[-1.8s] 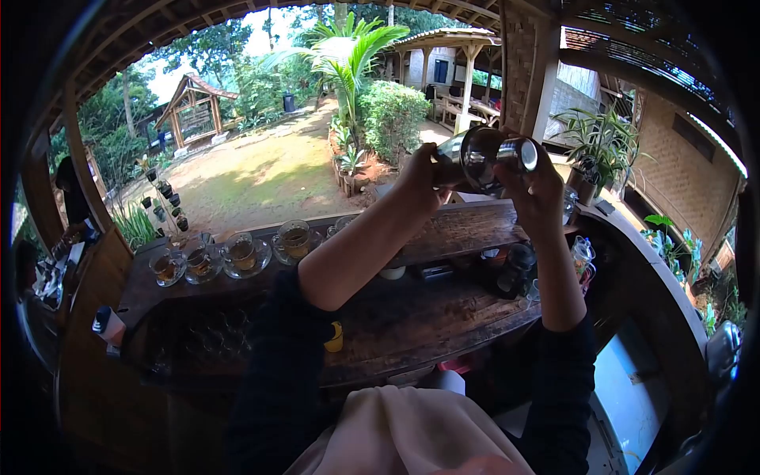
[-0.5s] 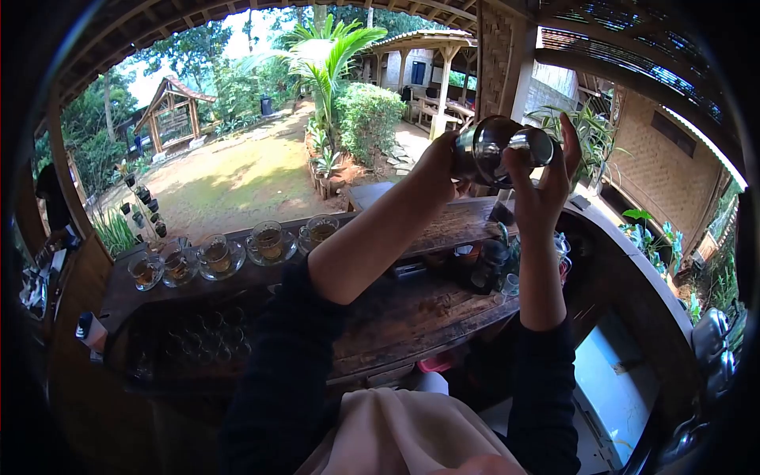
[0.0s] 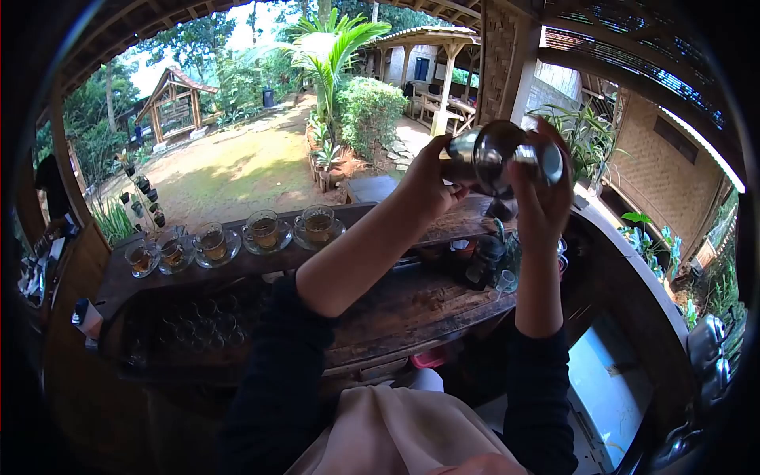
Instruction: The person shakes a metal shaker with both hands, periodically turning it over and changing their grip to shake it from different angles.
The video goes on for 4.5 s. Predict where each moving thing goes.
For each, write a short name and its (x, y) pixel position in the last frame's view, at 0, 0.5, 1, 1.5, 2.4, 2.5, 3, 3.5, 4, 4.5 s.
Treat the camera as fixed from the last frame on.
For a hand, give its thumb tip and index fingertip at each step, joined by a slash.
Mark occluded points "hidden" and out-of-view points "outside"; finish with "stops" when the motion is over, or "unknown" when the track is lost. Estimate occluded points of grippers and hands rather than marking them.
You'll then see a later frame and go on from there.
stainless steel cocktail shaker: (499, 158) (498, 193) (492, 209) (379, 249) (296, 287) (286, 331) (281, 332) (293, 348) (286, 325) (288, 341)
left hand: (449, 136)/(466, 146) (457, 139)/(475, 140) (442, 134)/(474, 134) (329, 190)/(382, 168) (259, 253)/(285, 235) (237, 271)/(271, 235) (226, 269)/(264, 242) (235, 291)/(257, 255) (229, 271)/(266, 241) (220, 294)/(262, 249)
right hand: (506, 166)/(520, 143) (495, 202)/(527, 171) (471, 225)/(530, 192) (365, 315)/(386, 319) (299, 316)/(299, 298) (314, 382)/(316, 390) (295, 369)/(286, 368) (320, 402)/(318, 413) (288, 376)/(283, 370) (308, 387)/(301, 388)

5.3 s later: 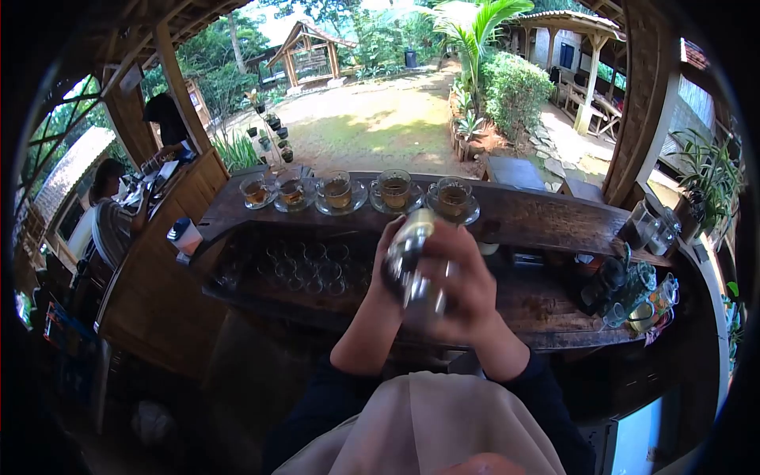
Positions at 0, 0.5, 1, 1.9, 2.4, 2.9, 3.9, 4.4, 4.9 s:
stainless steel cocktail shaker: (416, 259) (411, 250) (401, 259) (413, 247) (422, 242) (409, 255) (407, 292) (328, 274) (348, 351)
left hand: (398, 216)/(430, 215) (378, 215)/(419, 206) (367, 216)/(418, 205) (373, 215)/(407, 208) (377, 223)/(406, 216) (370, 222)/(403, 214) (376, 244)/(421, 237) (326, 309)/(256, 257) (420, 389)/(307, 412)
right hand: (419, 306)/(424, 270) (417, 304)/(424, 274) (407, 335)/(402, 316) (421, 302)/(433, 263) (426, 279)/(437, 234) (416, 308)/(422, 261) (410, 348)/(411, 330) (409, 256)/(392, 239) (404, 330)/(351, 240)

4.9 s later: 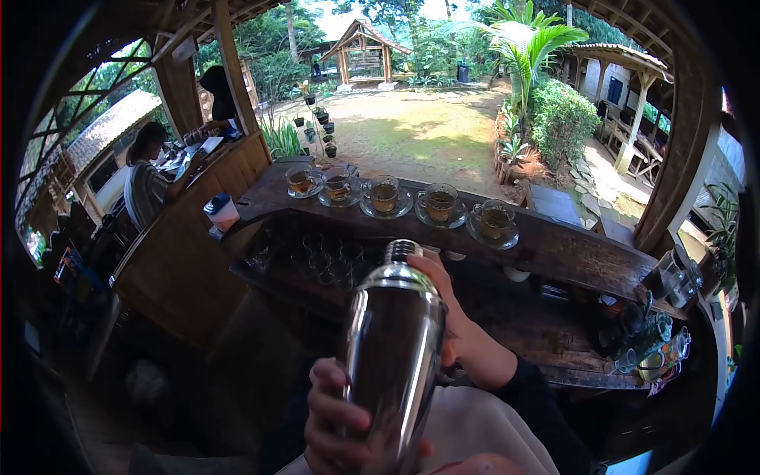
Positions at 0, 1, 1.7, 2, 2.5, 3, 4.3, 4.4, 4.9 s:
stainless steel cocktail shaker: (392, 354) (436, 278) (413, 339) (433, 289) (389, 357) (421, 345) (419, 307) (411, 260) (418, 277)
left hand: (451, 400)/(354, 408) (471, 338)/(417, 315) (471, 398)/(374, 414) (467, 326)/(400, 294) (417, 435)/(301, 425) (439, 423)/(359, 428) (447, 380)/(353, 356) (444, 308)/(363, 261) (455, 314)/(380, 282)
right hand: (446, 342)/(406, 248) (483, 259)/(436, 237) (471, 293)/(430, 230) (480, 271)/(451, 233) (448, 362)/(431, 256) (468, 348)/(444, 256) (466, 295)/(437, 240) (464, 256)/(434, 237) (478, 250)/(440, 230)

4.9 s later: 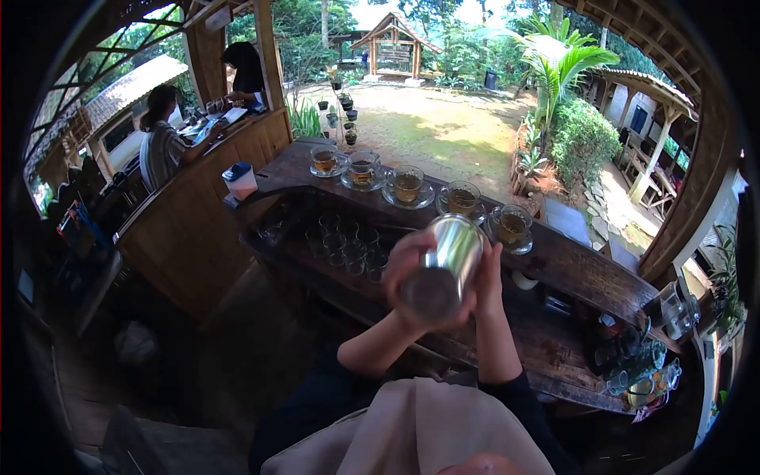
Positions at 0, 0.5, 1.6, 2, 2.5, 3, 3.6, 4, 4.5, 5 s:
stainless steel cocktail shaker: (444, 264) (455, 319) (480, 263) (475, 268) (463, 278) (442, 318) (470, 327) (472, 339) (465, 306) (467, 273)
left hand: (479, 302)/(416, 259) (483, 374)/(440, 344) (495, 304)/(474, 253) (489, 331)/(461, 289) (486, 349)/(444, 303) (440, 377)/(407, 350) (458, 383)/(439, 378) (480, 403)/(446, 412) (483, 371)/(440, 349) (487, 346)/(447, 306)
right hand: (502, 247)/(465, 224) (497, 275)/(466, 247) (501, 237)/(466, 233) (513, 240)/(484, 229) (508, 254)/(475, 231) (502, 292)/(474, 248) (514, 277)/(479, 243) (525, 299)/(491, 246) (512, 271)/(477, 234) (518, 245)/(477, 225)

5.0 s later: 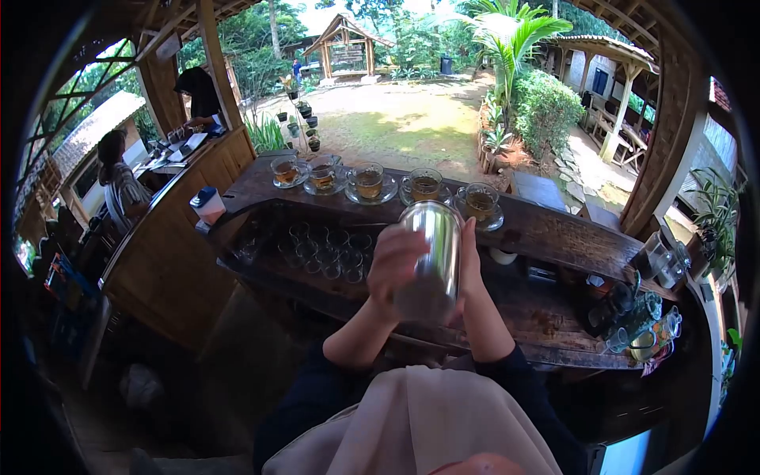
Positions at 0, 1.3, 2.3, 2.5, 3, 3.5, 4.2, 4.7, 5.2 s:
stainless steel cocktail shaker: (429, 258) (391, 248) (392, 220) (386, 302) (404, 302) (410, 270) (421, 248) (478, 232) (581, 261)
left hand: (461, 327)/(403, 293) (415, 311)/(342, 269) (423, 275)/(346, 228) (431, 380)/(340, 404) (405, 403)/(345, 398) (430, 349)/(374, 345) (446, 305)/(417, 273) (502, 243)/(467, 175) (586, 295)/(600, 253)
right hand: (479, 221)/(436, 208) (434, 214)/(416, 197) (434, 191)/(410, 183) (437, 235)/(407, 189) (469, 291)/(423, 206) (464, 238)/(418, 189) (454, 202)/(420, 186) (507, 218)/(470, 195) (573, 206)/(610, 211)

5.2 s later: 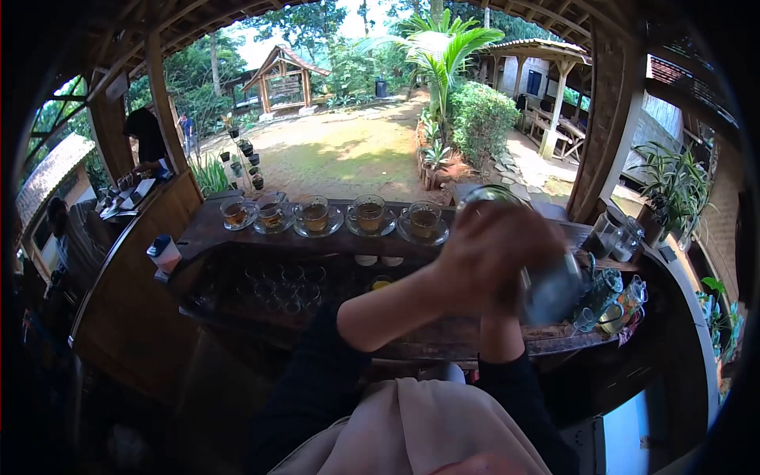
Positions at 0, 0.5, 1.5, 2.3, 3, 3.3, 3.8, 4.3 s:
stainless steel cocktail shaker: (522, 255) (532, 272) (527, 258) (518, 177) (631, 290) (642, 253) (628, 279) (616, 292)
left hand: (533, 284)/(536, 245) (552, 314)/(571, 266) (535, 309)/(558, 288) (545, 223)/(532, 153) (641, 348)/(662, 348) (648, 281)/(654, 232) (658, 300)/(664, 289) (637, 336)/(645, 324)
right hand: (509, 208)/(543, 206) (510, 220)/(551, 242) (532, 219)/(557, 243) (520, 201)/(528, 212) (636, 243)/(629, 212) (643, 249)/(622, 213) (632, 257)/(600, 227) (619, 279)/(583, 228)

